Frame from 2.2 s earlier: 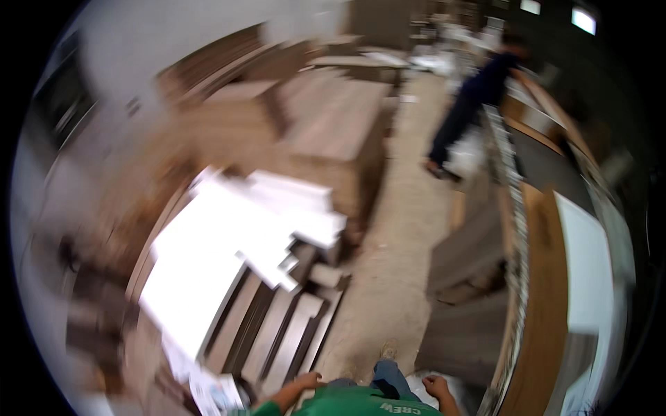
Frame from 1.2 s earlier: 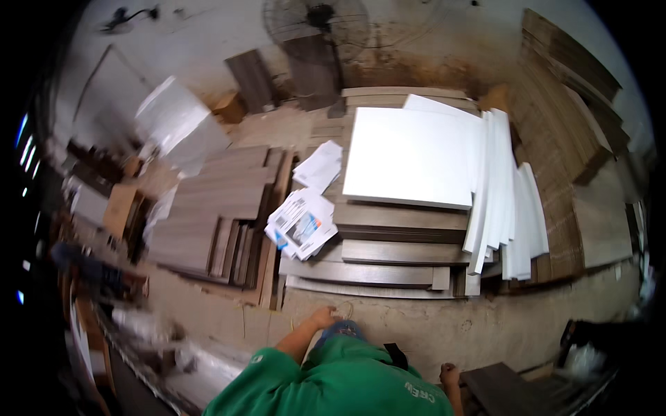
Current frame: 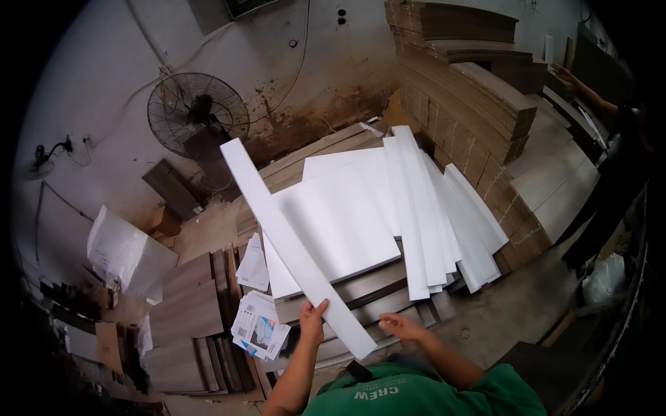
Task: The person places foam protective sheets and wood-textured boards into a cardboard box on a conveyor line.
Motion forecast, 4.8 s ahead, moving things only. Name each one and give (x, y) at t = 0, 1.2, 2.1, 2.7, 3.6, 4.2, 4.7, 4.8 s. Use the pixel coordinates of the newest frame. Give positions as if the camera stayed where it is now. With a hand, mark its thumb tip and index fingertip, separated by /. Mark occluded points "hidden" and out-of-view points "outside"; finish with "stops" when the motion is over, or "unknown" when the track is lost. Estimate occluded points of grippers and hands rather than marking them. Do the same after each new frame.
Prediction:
long flat white foam strip: (293, 253) (227, 367) (204, 322) (174, 372) hidden hidden (396, 298) (386, 301)
large square white foam sheet: (333, 229) (321, 225) (300, 289) (247, 325) hidden hidden outside (526, 377)
left hand: (326, 302)/(323, 296) (260, 372)/(258, 366) (220, 352)/(219, 341) (205, 391)/(208, 383) unknown
right hand: (380, 327)/(379, 319) (378, 266)/(386, 256) (401, 309)/(391, 299) (356, 321)/(365, 306) (316, 360)/(313, 355) outside outside outside

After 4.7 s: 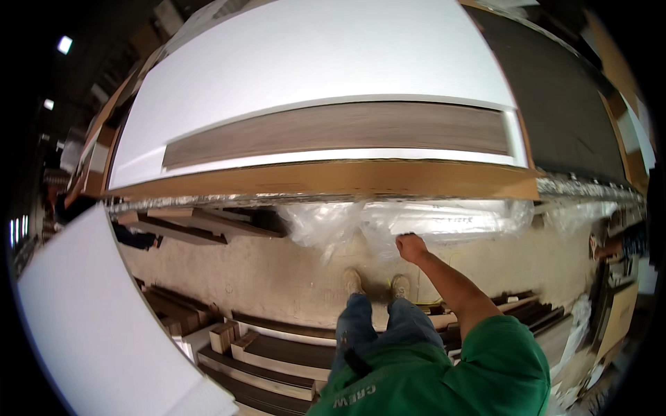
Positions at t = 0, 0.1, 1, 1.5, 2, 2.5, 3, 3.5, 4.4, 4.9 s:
long flat white foam strip: (208, 404) (214, 406) outside (256, 409) (246, 408) outside outside (254, 391) (244, 414) (265, 411)
large square white foam sheet: (99, 322) (124, 359) (253, 357) (239, 344) (193, 344) (174, 356) (193, 371) (232, 313) (215, 347) (238, 345)
medium rectangular white foam panel: hidden hidden hidden (397, 210) (243, 299) (240, 329) (271, 312) hidden hidden hidden
left hand: outside outside outside (260, 410)/(266, 402) (249, 409)/(251, 394) outside outside (249, 395)/(254, 379) outside outside/(258, 414)
right hand: (399, 246)/(399, 247) (385, 225)/(385, 225) (425, 191)/(422, 184) (422, 213)/(420, 205) (235, 338)/(221, 332) (255, 415)/(251, 409) (304, 312)/(292, 311) (299, 318)/(288, 320) (336, 184)/(337, 182) (327, 172)/(327, 158)

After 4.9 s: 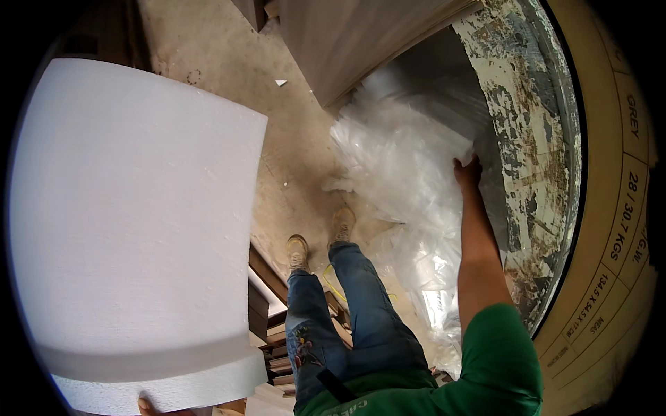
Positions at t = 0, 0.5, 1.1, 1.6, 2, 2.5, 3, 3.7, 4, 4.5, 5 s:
long flat white foam strip: (154, 390) (161, 393) (143, 413) hidden hidden hidden hidden hidden hidden hidden hidden
large square white foam sheet: (135, 218) (141, 221) (78, 239) hidden hidden hidden hidden hidden hidden hidden hidden
narrow white foam bar: hidden hidden hidden (452, 241) outside hidden hidden hidden hidden hidden hidden
left hand: (138, 401)/(138, 384) (144, 405)/(141, 389) outside unknown
right hand: (452, 160)/(468, 154) (438, 207)/(441, 194) (417, 181)/(423, 172) (444, 255)/(453, 242) (387, 366)/(371, 344) (377, 180)/(385, 75) unknown

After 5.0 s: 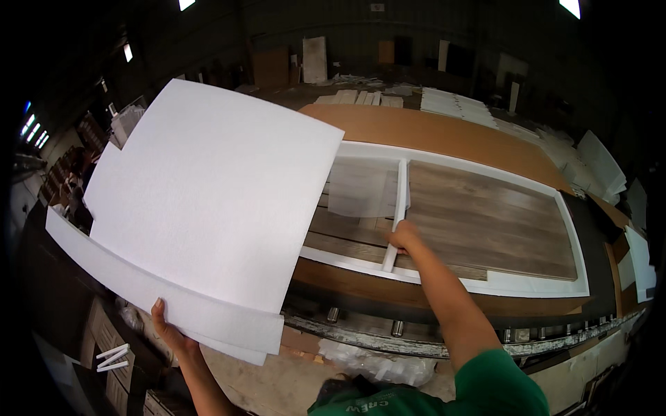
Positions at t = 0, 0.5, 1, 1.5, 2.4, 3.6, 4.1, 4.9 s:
long flat white foam strip: (151, 293) (176, 211) (215, 190) (228, 198) (242, 192) (244, 182) (181, 171) (272, 219)
large square white foam sheet: (213, 208) (248, 165) (266, 148) (277, 139) (301, 188) (303, 153) (338, 213) (379, 195)
medium rectangular white foam panel: (102, 187) (155, 116) (208, 100) (192, 130) (246, 128) (243, 142) (266, 157) (310, 187)
narrow white foam bar: (400, 213) (403, 208) (372, 207) (372, 207) (372, 207) (372, 207) (372, 207) (434, 200)
left hand: (158, 302)/(163, 288) (187, 225)/(196, 218) (221, 204)/(232, 198) (217, 187)/(229, 183) (224, 165)/(238, 169) (223, 160)/(229, 159) (171, 197)/(179, 189) (264, 184)/(271, 188)
right hand: (390, 236)/(393, 237) (406, 234)/(418, 219) (350, 203)/(354, 206) (355, 199)/(368, 191) (380, 231)/(377, 239) (474, 186)/(469, 181) (423, 187)/(422, 194) (439, 230)/(450, 231)

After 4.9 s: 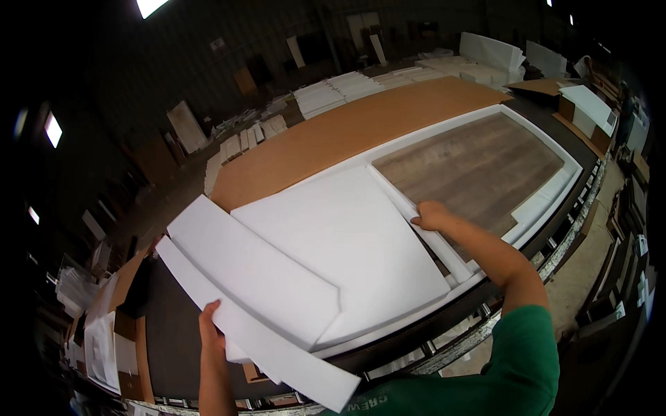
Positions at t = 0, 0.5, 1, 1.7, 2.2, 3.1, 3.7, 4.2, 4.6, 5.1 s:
long flat white foam strip: (250, 331) (262, 320) (284, 315) (287, 299) (295, 307) (298, 319) (310, 287) (354, 265) (485, 187) (547, 188)
large square white foam sheet: (338, 250) (338, 250) (338, 250) (346, 242) (357, 224) (368, 232) (404, 216) stops
medium rectangular white foam panel: (260, 272) (266, 266) (284, 263) (292, 255) (301, 255) (280, 268) (292, 246) (348, 221) (342, 227) (376, 214)
narrow white foam bar: (418, 220) (416, 217) (421, 208) (412, 198) hidden hidden (430, 190) stops
left hand: (216, 304)/(225, 300) (234, 295)/(240, 292) (255, 294)/(257, 297) (278, 287)/(269, 284) (275, 289)/(274, 286) (264, 303)/(269, 300) (280, 280)/(276, 275) (359, 252)/(345, 245) (356, 267)/(331, 260) (496, 227)/(491, 214)
right hand: (412, 221)/(421, 214) (412, 207)/(416, 202) (413, 206)/(417, 197) (393, 211)/(396, 192) (381, 172)/(391, 155) (379, 181)/(389, 164) (385, 216)/(382, 206) (454, 253)/(436, 214) (545, 175)/(528, 157) (572, 167)/(562, 155)

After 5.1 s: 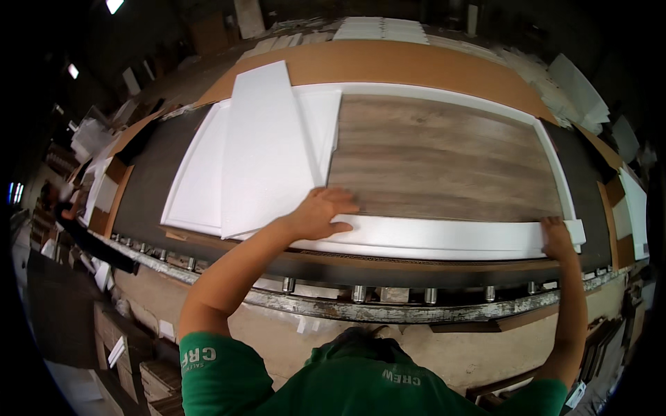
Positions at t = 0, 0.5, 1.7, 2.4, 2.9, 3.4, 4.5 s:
narrow white foam bar: (333, 151) (333, 151) (351, 159) (344, 159) (346, 152) (350, 153) (351, 163)
left hand: (338, 226)/(342, 210) (341, 245)/(345, 226) (355, 117)/(353, 105) (348, 104)/(342, 91) (346, 97)/(336, 84) (356, 101)/(346, 92) (368, 120)/(351, 100)
right hand: (546, 245)/(543, 221) (531, 235)/(537, 219) (363, 118)/(360, 109) (372, 117)/(368, 108) (350, 126)/(350, 125) (369, 122)/(365, 117) (375, 139)/(374, 128)

